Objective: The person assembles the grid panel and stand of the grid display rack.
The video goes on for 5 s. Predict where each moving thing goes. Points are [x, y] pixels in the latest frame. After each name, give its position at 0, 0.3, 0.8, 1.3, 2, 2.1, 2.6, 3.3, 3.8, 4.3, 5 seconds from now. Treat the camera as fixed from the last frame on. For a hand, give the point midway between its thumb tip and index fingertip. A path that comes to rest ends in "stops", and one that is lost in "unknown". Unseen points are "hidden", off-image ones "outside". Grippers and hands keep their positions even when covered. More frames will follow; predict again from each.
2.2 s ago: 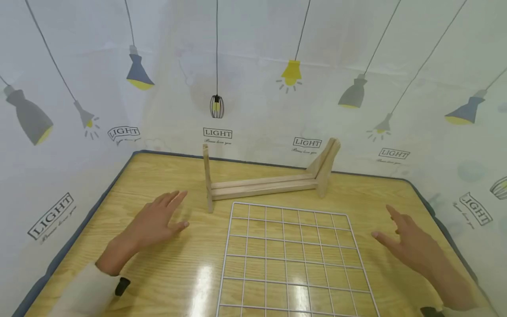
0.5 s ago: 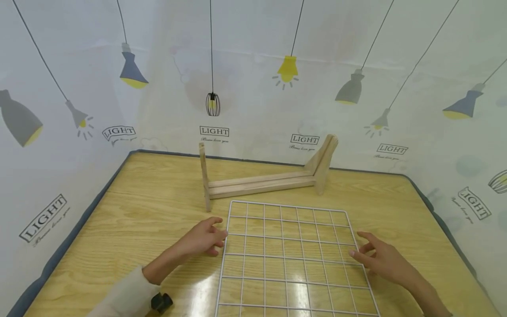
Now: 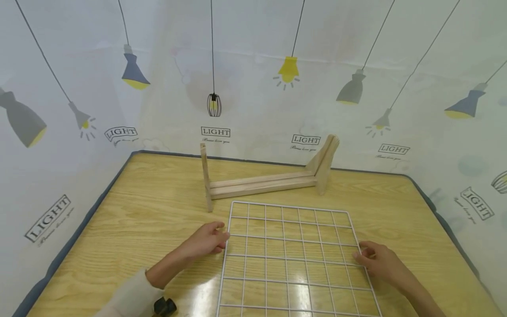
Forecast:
white wire grid panel: [295, 259] [295, 259] [298, 252] [296, 233] [296, 212] [296, 211] [295, 202] [296, 189] [294, 184] [298, 184] [302, 183]
left hand: [227, 226] [232, 235] [234, 220] [229, 205] [229, 190] [230, 189] [227, 183] [224, 174] [224, 172] [226, 171] [228, 170]
right hand: [351, 244] [352, 245] [358, 239] [359, 219] [363, 196] [363, 195] [362, 186] [339, 187] [307, 194] [294, 195] [290, 192]

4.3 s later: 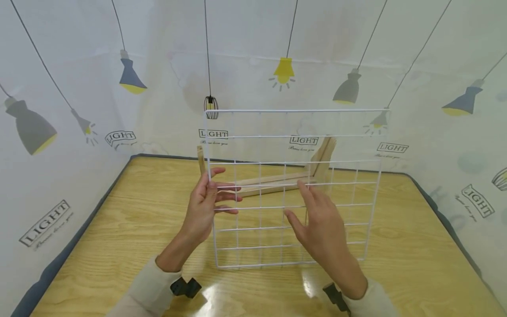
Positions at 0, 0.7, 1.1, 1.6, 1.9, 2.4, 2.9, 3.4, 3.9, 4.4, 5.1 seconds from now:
white wire grid panel: [295, 185] [299, 184] [301, 183] [305, 181] [308, 178] [316, 168] [318, 166] [318, 161] [320, 151] [319, 143] [322, 128]
wooden rack stand: [262, 186] [262, 186] [262, 186] [262, 186] [262, 186] [262, 186] [263, 186] [263, 186] [271, 193] [277, 199] [282, 204]
left hand: [223, 173] [225, 172] [226, 171] [230, 169] [221, 164] [206, 166] [209, 170] [208, 171] [212, 173] [219, 177] [220, 178]
right hand: [291, 195] [287, 193] [289, 189] [291, 185] [295, 182] [301, 173] [304, 169] [302, 165] [304, 157] [304, 149] [306, 136]

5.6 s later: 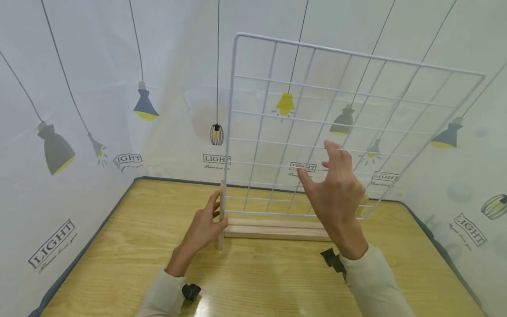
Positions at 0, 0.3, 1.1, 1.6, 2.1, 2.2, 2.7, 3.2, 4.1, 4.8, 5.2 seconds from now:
white wire grid panel: [326, 146] [325, 143] [324, 128] [325, 122] [324, 120] [324, 121] [324, 120] [323, 121] [318, 126] [313, 131] [312, 133]
right hand: [310, 154] [310, 150] [310, 136] [310, 129] [309, 128] [308, 128] [308, 127] [308, 127] [304, 133] [301, 137] [300, 139]

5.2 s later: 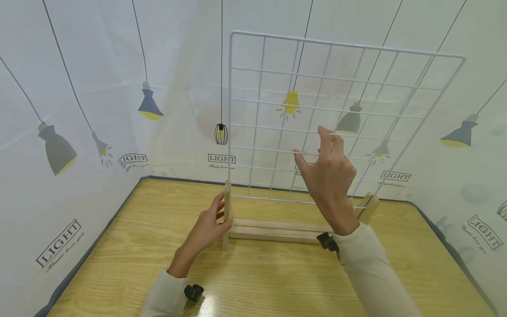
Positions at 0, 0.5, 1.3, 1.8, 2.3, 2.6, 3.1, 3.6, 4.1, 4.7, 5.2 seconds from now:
white wire grid panel: [318, 133] [317, 136] [317, 137] [316, 138] [316, 140] [316, 141] [316, 140] [316, 143] [315, 144] [315, 146] [315, 149]
left hand: [231, 203] [231, 203] [226, 186] [239, 137] [244, 138] [244, 139] [243, 139] [243, 140] [242, 137] [242, 138] [242, 141]
right hand: [306, 139] [305, 142] [305, 143] [304, 145] [305, 148] [319, 144] [405, 134] [394, 139] [393, 141] stops

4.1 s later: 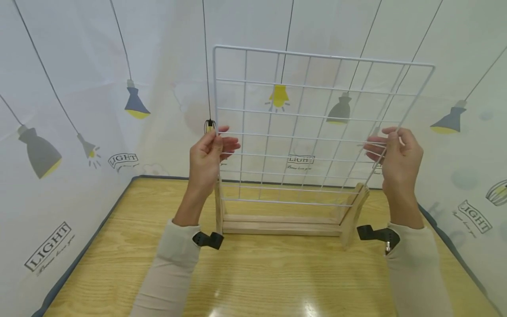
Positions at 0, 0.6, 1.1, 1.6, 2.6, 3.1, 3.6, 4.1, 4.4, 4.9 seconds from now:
white wire grid panel: [303, 137] [302, 140] [302, 143] [302, 144] [301, 146] stops
left hand: [229, 133] [229, 134] [229, 137] [229, 140] [229, 143] [228, 145] stops

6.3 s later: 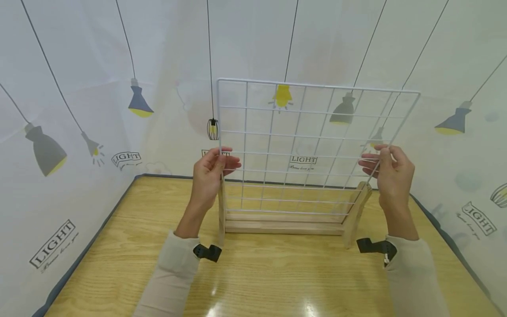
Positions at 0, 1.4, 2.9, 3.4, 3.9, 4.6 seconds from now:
white wire grid panel: [303, 155] [303, 157] [299, 165] [299, 167] [298, 168] [298, 171]
right hand: [372, 148] [371, 148] [370, 150] [368, 152] [367, 154] [364, 158]

